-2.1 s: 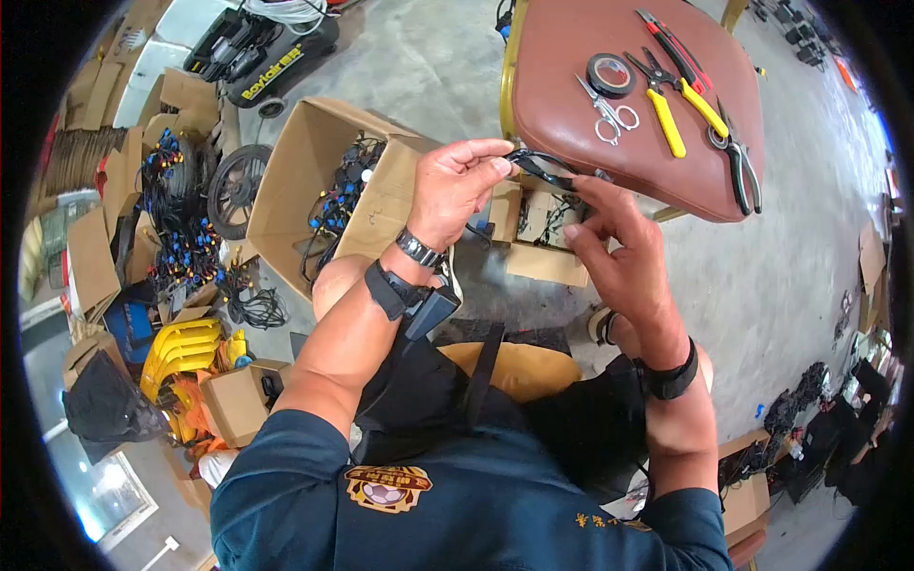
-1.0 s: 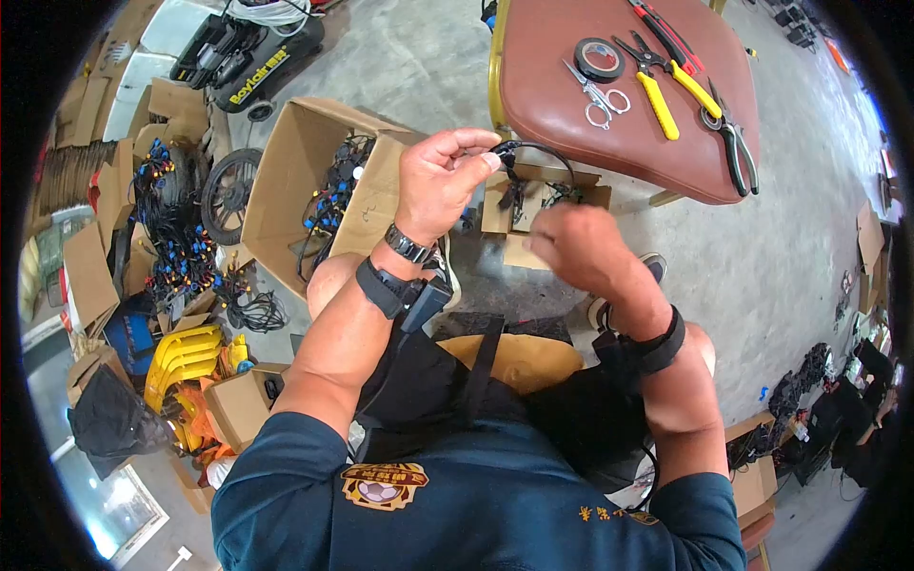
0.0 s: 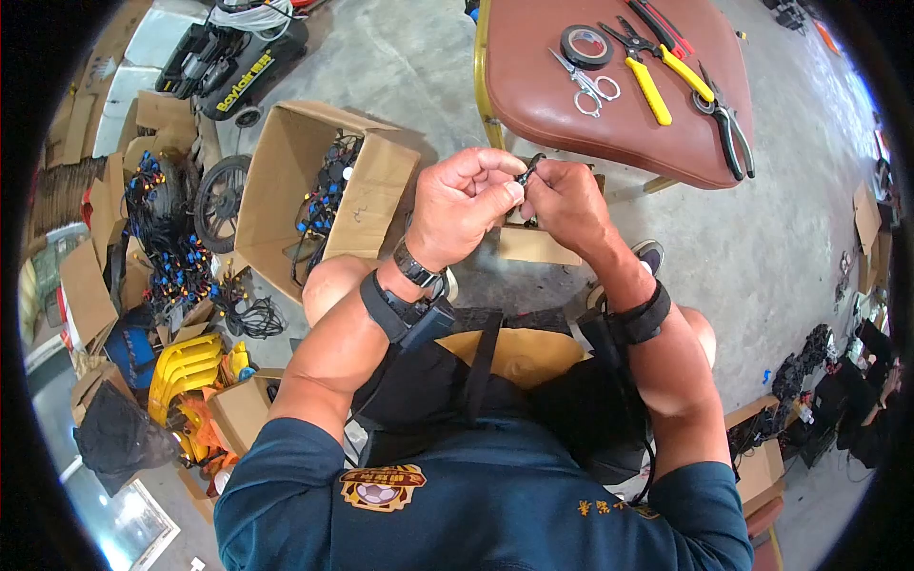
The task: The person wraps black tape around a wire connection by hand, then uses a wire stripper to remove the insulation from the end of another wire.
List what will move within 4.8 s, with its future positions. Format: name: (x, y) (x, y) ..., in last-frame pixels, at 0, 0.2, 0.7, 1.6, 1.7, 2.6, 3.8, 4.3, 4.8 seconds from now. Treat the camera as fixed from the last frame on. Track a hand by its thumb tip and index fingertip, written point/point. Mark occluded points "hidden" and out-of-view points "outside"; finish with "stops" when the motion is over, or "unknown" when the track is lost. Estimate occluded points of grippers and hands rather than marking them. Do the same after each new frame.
black taped cable with blue connector: (526, 174) (500, 158) (521, 211) (539, 212) (534, 196) (491, 146) (534, 211) (541, 223) (549, 209)
left hand: (514, 190)/(519, 165) (474, 162)/(477, 138) (505, 209)/(511, 192) (522, 218)/(515, 210) (516, 202)/(511, 193) (465, 146)/(463, 131) (517, 214)/(521, 199) (526, 228)/(528, 217) (526, 212)/(525, 202)
right hand: (523, 178)/(525, 198) (515, 176)/(528, 202) (533, 173)/(528, 196) (548, 163)/(547, 135) (559, 161)/(559, 130) (512, 239)/(520, 228) (532, 180)/(516, 194) (541, 189)/(527, 165) (575, 162)/(568, 126)

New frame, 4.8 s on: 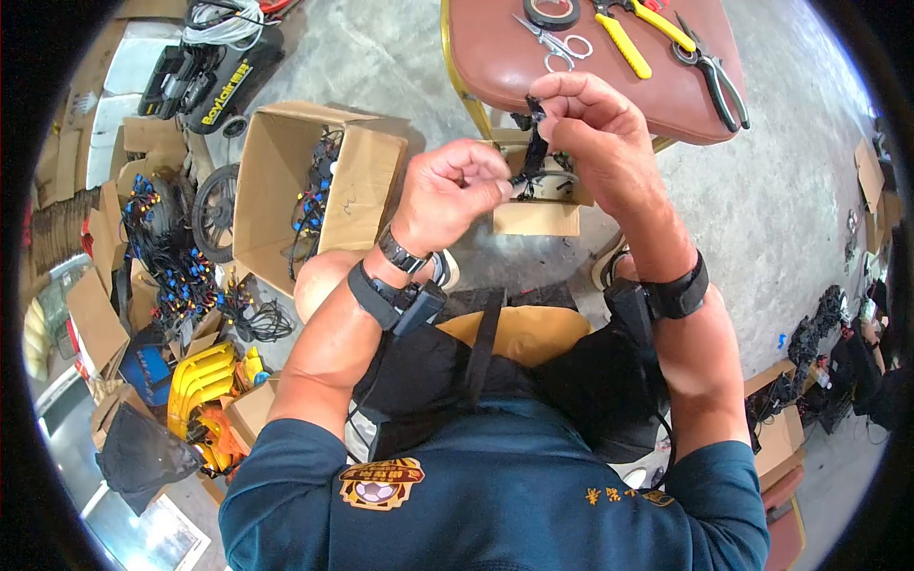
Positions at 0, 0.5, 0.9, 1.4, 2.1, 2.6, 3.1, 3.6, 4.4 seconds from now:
black taped cable with blue connector: (526, 177) (474, 127) (448, 106) (481, 134) (480, 137) (499, 177) (513, 184) (511, 173) (453, 112)
left hand: (503, 183)/(501, 172) (446, 125)/(442, 113) (422, 111)/(418, 96) (459, 138)/(461, 120) (449, 142)/(455, 118) (485, 174)/(485, 158) (491, 189)/(488, 174) (492, 176)/(492, 165) (427, 112)/(423, 101)
right hand: (545, 124)/(533, 87) (509, 225)/(484, 200) (504, 267)/(481, 233) (490, 154)/(475, 157) (481, 179)/(488, 194) (512, 154)/(508, 164) (515, 146)/(502, 128) (520, 143)/(512, 111) (496, 228)/(468, 197)

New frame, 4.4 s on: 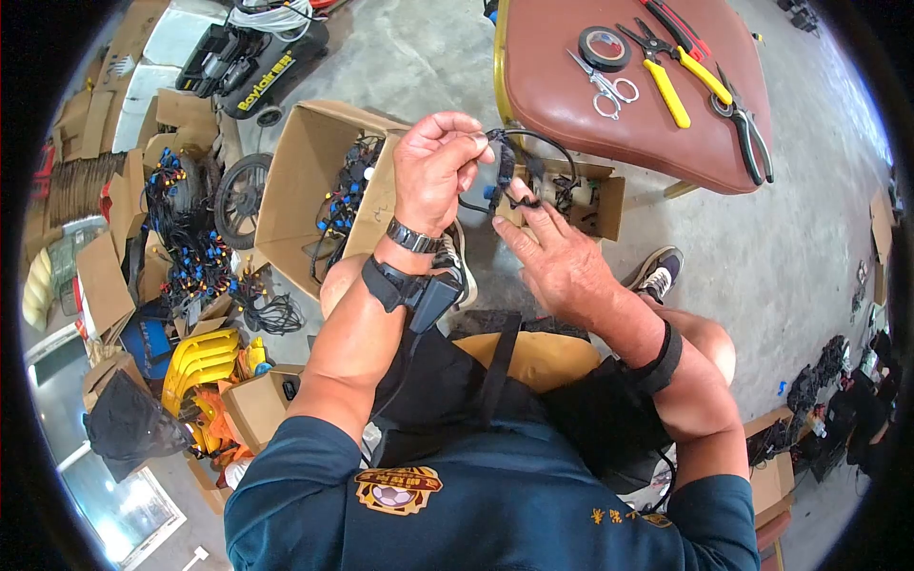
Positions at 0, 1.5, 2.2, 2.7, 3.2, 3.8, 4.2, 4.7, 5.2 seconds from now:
black taped cable with blue connector: (504, 138) (528, 163) (558, 212) (553, 193) (558, 187) (552, 189) (545, 172) (553, 166) (554, 175)
left hand: (480, 135)/(477, 124) (503, 167)/(506, 145) (538, 211)/(544, 199) (534, 199)/(536, 190) (543, 200)/(550, 179) (539, 200)/(548, 181) (527, 190)/(543, 166) (535, 189)/(544, 154) (540, 197)/(548, 164)
right hand: (530, 255)/(507, 222) (512, 239)/(523, 239) (561, 179)/(551, 166) (568, 188)/(563, 156) (587, 168)/(585, 146) (584, 172)/(572, 142) (585, 175)/(583, 157) (570, 175)/(565, 149) (569, 183)/(560, 158)

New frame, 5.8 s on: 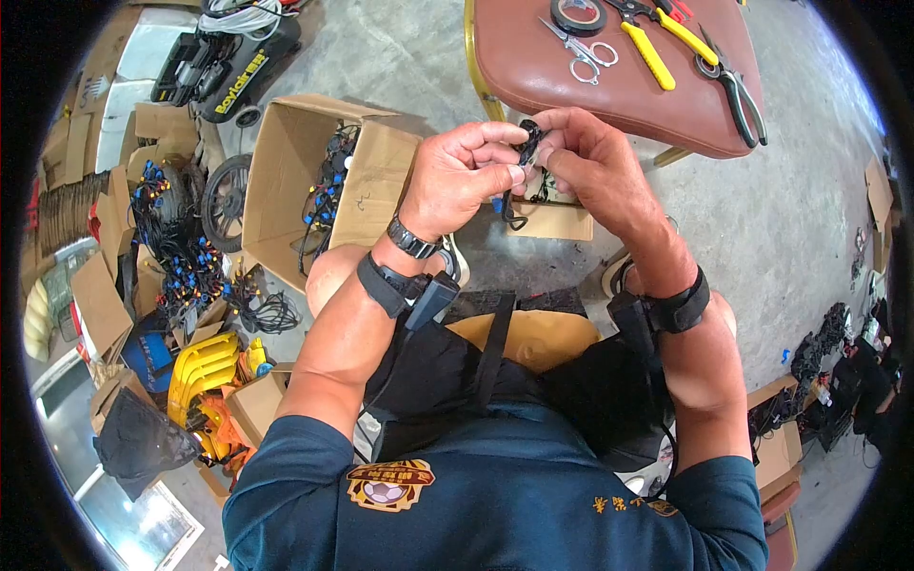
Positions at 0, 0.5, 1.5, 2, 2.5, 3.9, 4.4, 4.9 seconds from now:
left hand: (517, 170)/(524, 135) (510, 162)/(515, 135) (510, 158)/(515, 128) (506, 149)/(511, 130) (512, 150)/(513, 127) (520, 162)/(524, 145) stops
right hand: (546, 156)/(537, 130) (549, 163)/(538, 130) (539, 152)/(533, 167) (541, 156)/(547, 151) (549, 152)/(551, 146) (544, 136)/(544, 130) (538, 143)/(542, 134) (535, 152)/(548, 152)

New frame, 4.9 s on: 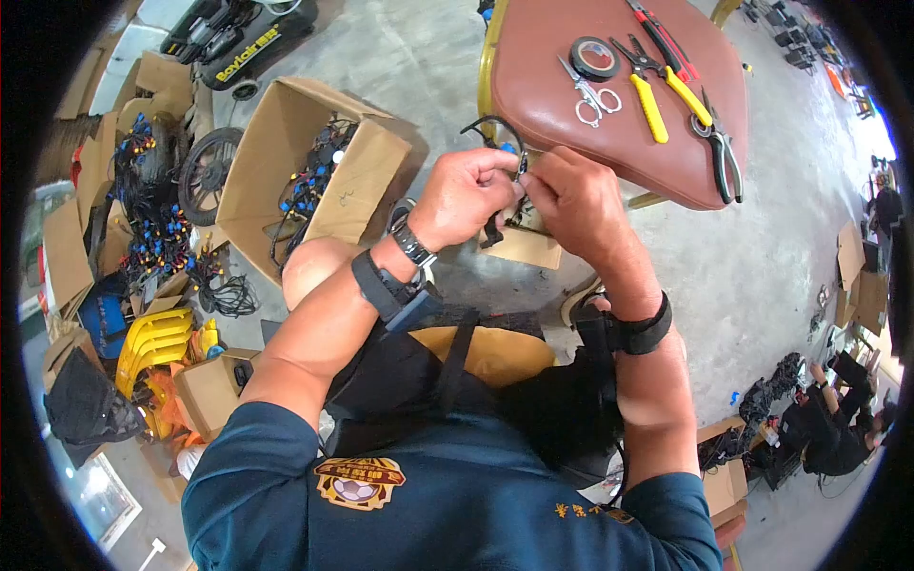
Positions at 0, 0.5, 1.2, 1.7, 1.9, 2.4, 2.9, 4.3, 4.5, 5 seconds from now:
black taped cable with blue connector: (521, 166) (524, 193) (517, 172) (515, 171) (510, 161) (513, 160) (520, 168) (518, 163) (527, 170) (530, 174)
left hand: (517, 191)/(523, 174) (509, 204)/(514, 197) (506, 185)/(508, 176) (491, 172)/(506, 160) (486, 171)/(503, 152) (497, 177)/(510, 154) (502, 172)/(515, 169) (501, 171)/(519, 165) (507, 181)/(524, 171) (509, 185)/(522, 178)
right hand: (532, 180)/(544, 182) (577, 147)/(576, 140) (536, 167)/(534, 158) (533, 182)/(532, 179) (533, 169)/(534, 172) (540, 162)/(539, 177) (540, 166)/(535, 183) (531, 219)/(541, 220) (534, 226)/(542, 227) (539, 229)/(539, 230)

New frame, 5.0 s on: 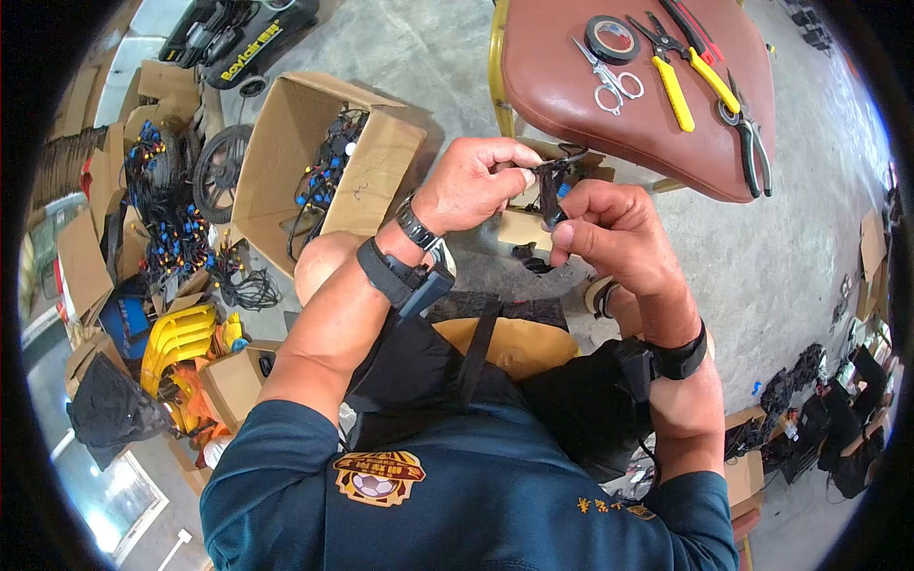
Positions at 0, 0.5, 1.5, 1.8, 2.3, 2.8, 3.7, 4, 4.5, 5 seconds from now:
black taped cable with blue connector: (547, 168) (531, 157) (527, 149) (544, 170) (547, 212) (544, 201) (506, 181) (500, 182) (504, 181) (508, 184)
left hand: (526, 179)/(540, 171) (510, 164)/(525, 152) (521, 160)/(519, 151) (532, 183)/(528, 172) (540, 220)/(535, 207) (530, 202)/(535, 182) (511, 195)/(517, 166) (504, 197)/(510, 164) (507, 197)/(518, 165) (512, 198)/(520, 168)
right hand: (557, 231)/(558, 232) (546, 238)/(540, 233) (545, 238)/(554, 231) (572, 189)/(578, 182) (559, 202)/(558, 195) (564, 197)/(558, 196) (536, 183)/(524, 178) (529, 190)/(520, 185) (538, 181)/(531, 183) (530, 174)/(533, 203)

